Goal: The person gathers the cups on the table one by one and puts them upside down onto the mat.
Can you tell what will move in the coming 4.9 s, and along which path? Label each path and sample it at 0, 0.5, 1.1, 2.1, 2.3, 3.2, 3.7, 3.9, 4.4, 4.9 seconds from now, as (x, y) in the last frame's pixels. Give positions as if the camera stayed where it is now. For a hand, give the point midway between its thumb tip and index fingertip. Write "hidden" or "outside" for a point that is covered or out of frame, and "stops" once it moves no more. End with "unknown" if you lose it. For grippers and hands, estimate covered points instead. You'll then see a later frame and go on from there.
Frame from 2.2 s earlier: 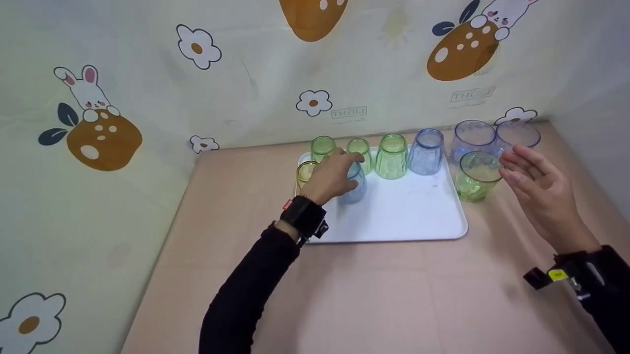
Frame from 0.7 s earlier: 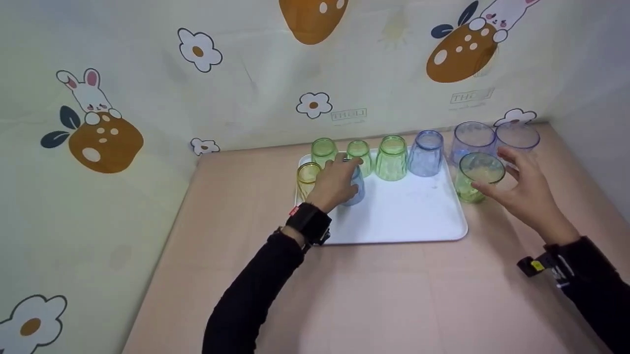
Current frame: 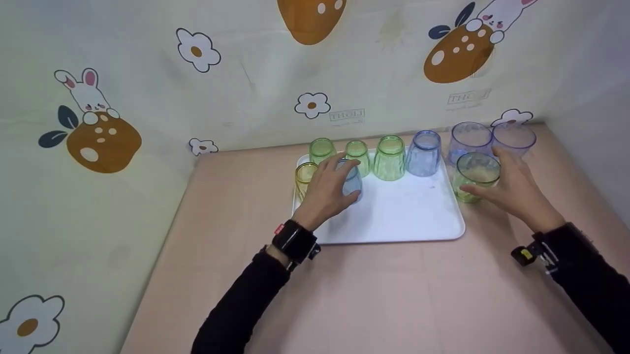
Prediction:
green glass cup: (474, 177) (476, 177) (481, 179) (448, 165) (437, 169) (417, 184) (416, 184) (416, 186) (410, 181) (401, 181)
left hand: (356, 180) (360, 197) (356, 205) (373, 188) (382, 186) (397, 185) (397, 186) (397, 186) (396, 181) (393, 180)
right hand: (475, 168) (476, 172) (480, 175) (464, 165) (453, 171) (433, 182) (429, 187) (430, 188) (447, 175) (478, 156)

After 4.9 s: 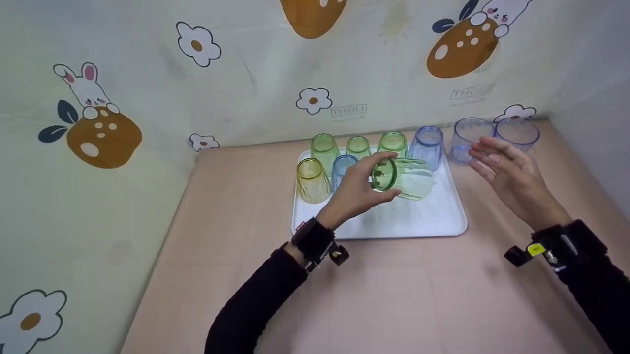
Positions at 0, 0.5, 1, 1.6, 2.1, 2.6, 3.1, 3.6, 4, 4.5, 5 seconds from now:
green glass cup: (403, 177) (393, 179) (389, 179) (385, 178) stops
left hand: (395, 176) (390, 175) (387, 172) (386, 171) (386, 173) (386, 176) (387, 177) (387, 177) (382, 179) (376, 191) (372, 205)
right hand: (481, 152) (489, 150) (498, 150) (495, 153) (491, 154) (487, 156) (487, 156) (492, 153) (500, 150) (512, 141) (520, 137)

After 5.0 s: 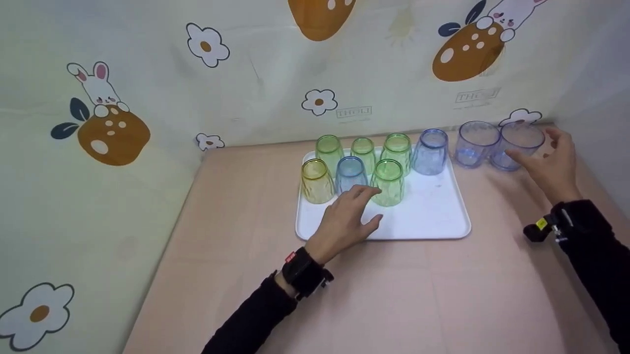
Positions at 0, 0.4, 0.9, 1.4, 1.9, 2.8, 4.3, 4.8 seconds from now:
blue glass cup: (516, 147) (516, 147) (517, 147) (520, 147) (537, 137) (525, 123) (450, 151) (424, 171)
left hand: (376, 206) (378, 210) (381, 211) (379, 212) (376, 209) (372, 204) (387, 190) (388, 178)
right hand: (525, 141) (516, 138) (519, 137) (523, 141) (548, 134) (536, 124) (462, 152) (438, 169)

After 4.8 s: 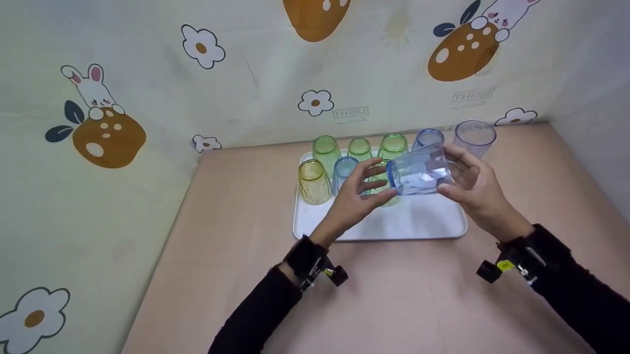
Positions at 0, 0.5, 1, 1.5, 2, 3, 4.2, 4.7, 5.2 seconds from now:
blue glass cup: (419, 171) (410, 179) (408, 180) (409, 181) (408, 175) (419, 171) (426, 177) stops
left hand: (385, 178) (388, 179) (386, 179) (386, 179) (389, 173) (415, 167) (429, 170) (432, 172) (428, 175)
right hand: (435, 169) (425, 176) (423, 180) (425, 181) (450, 159) (485, 143) stops

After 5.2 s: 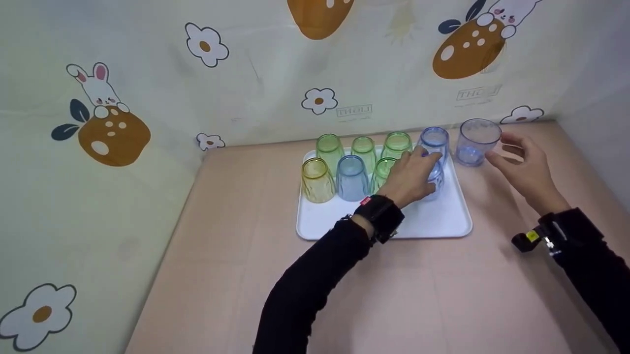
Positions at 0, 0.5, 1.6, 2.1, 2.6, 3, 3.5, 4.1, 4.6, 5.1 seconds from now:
blue glass cup: (476, 143) (476, 143) (476, 143) (476, 143) (476, 142) (478, 142) (482, 143) (493, 129) (479, 116) (456, 118)
left hand: (433, 174) (433, 174) (439, 171) (437, 189) (440, 225) (428, 226) (419, 216) (410, 201) (403, 185) (395, 167)
right hand: (491, 146) (493, 141) (490, 137) (482, 137) (476, 134) (478, 135) (483, 139) (500, 125) (492, 116) (471, 117)

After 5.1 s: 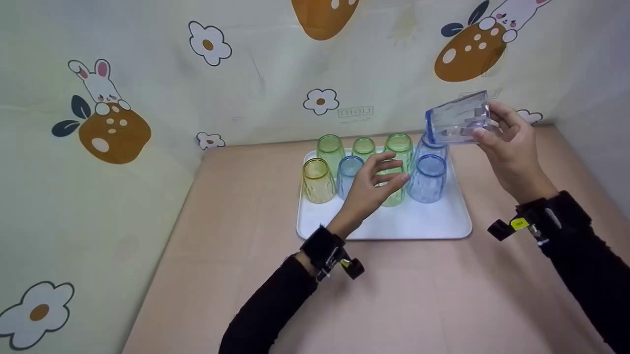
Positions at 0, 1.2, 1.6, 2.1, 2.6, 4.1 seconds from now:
blue glass cup: (459, 120) (426, 150) (425, 152) (421, 156) (419, 164) (381, 209)
left hand: (397, 168) (402, 156) (403, 159) (398, 161) (400, 165) (381, 205)
right hand: (473, 119) (440, 147) (439, 150) (440, 151) (471, 132) (479, 153)

